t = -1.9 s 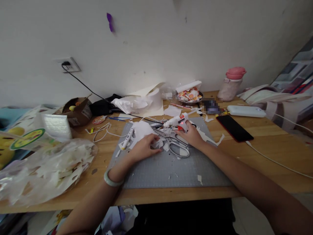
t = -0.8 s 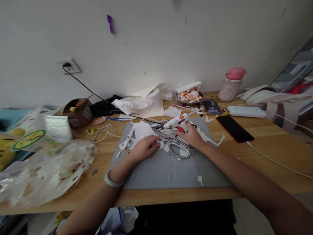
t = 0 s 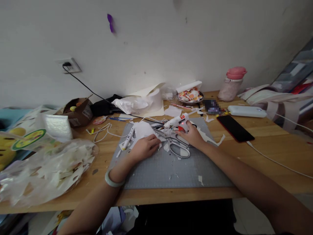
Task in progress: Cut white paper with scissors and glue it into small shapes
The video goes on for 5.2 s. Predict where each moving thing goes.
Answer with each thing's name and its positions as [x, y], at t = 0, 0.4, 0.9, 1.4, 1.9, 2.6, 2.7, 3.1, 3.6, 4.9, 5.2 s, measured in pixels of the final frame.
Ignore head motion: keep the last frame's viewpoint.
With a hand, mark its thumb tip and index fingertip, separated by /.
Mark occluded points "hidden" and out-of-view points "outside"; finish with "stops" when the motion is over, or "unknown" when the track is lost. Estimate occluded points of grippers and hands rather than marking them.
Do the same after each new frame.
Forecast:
small white paper strip: [160, 144] [159, 143] [156, 137] [154, 135] [156, 135] [157, 135] [157, 134] [160, 138] [160, 141] stops
left hand: [158, 144]/[160, 145] [156, 145]/[157, 146] [155, 138]/[155, 139] [152, 135]/[153, 137] [153, 136]/[155, 137] [155, 136]/[156, 136] [155, 136]/[156, 136] [158, 139]/[158, 140] [157, 141]/[158, 142] [158, 145]/[159, 140] [159, 146]/[160, 143]

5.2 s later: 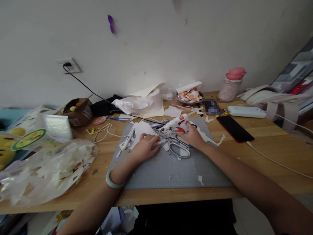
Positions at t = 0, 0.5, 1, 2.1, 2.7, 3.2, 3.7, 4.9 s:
small white paper strip: [161, 142] [162, 141] [160, 141] [161, 141] [158, 135] stops
left hand: [159, 146]/[160, 143] [158, 144]/[159, 143] [157, 144]/[159, 144] [157, 143]/[160, 143] [155, 137]/[157, 137] stops

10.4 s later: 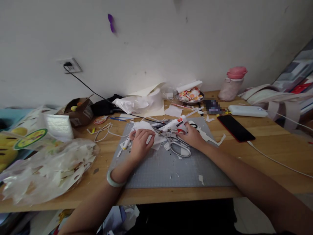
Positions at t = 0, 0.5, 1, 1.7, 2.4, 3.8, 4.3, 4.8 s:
white hot glue gun with orange trigger: [176, 122] [176, 123] [176, 123] [176, 123] [176, 123] [177, 122] [178, 121] [189, 116]
small white paper strip: [156, 133] [156, 133] [156, 133] [157, 134] [157, 133] [157, 133] [155, 133] [162, 141]
left hand: [152, 136]/[155, 136] [152, 136]/[155, 136] [152, 136]/[155, 136] [153, 137]/[155, 137] [153, 137]/[156, 137] [153, 136]/[155, 137] [152, 136]/[155, 137] [160, 144]/[160, 145]
right hand: [176, 133]/[180, 128] [176, 133]/[179, 128] [176, 133]/[179, 128] [176, 133]/[180, 127] [176, 134]/[179, 128] [176, 133]/[180, 128] [176, 132]/[180, 126] [184, 122]/[186, 123]

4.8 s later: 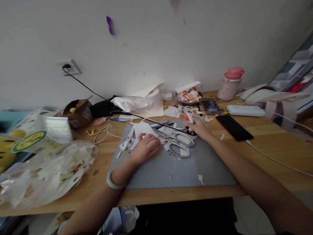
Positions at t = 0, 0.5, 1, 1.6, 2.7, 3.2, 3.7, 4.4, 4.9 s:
white hot glue gun with orange trigger: [188, 116] [181, 121] [180, 121] stops
large scissors with gray-white handles: [174, 140] [174, 140] [174, 140] [172, 141] [177, 131] [175, 136] [169, 142] [169, 139] [169, 138]
white paper sheet: [142, 129] [142, 129] [144, 131] [145, 130] [151, 129] [151, 131] [148, 125] stops
left hand: [159, 144]/[160, 145] [157, 143]/[155, 144] [154, 144]/[151, 135] [145, 138]/[149, 137] [150, 133]/[140, 131] [148, 133]/[152, 132] [148, 134]/[146, 125] [144, 131]/[140, 123] [144, 131]/[142, 124]
right hand: [183, 122]/[185, 123] [181, 127]/[181, 121] [182, 127]/[182, 121] [176, 146]/[179, 142] [177, 139]/[180, 138] [183, 136]/[171, 144] [182, 147]/[169, 151] [177, 144]/[173, 150] [177, 143]/[173, 150]

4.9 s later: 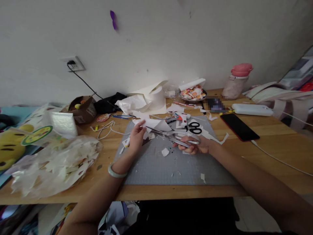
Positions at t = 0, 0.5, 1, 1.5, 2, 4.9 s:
large scissors with gray-white handles: [172, 136] [172, 136] [176, 145] [178, 148] [178, 148] hidden
white paper sheet: [151, 123] [151, 124] [148, 126] [155, 127] [162, 134] [166, 161]
left hand: [147, 128]/[145, 121] [147, 130]/[145, 121] [141, 131]/[139, 120] [144, 131]/[136, 130] [147, 128]/[146, 125] [162, 143]/[163, 142]
right hand: [180, 142]/[175, 148] [181, 141]/[176, 147] [182, 149]/[181, 142] [175, 137]/[177, 141] [174, 137]/[178, 139] [176, 137]/[174, 148]

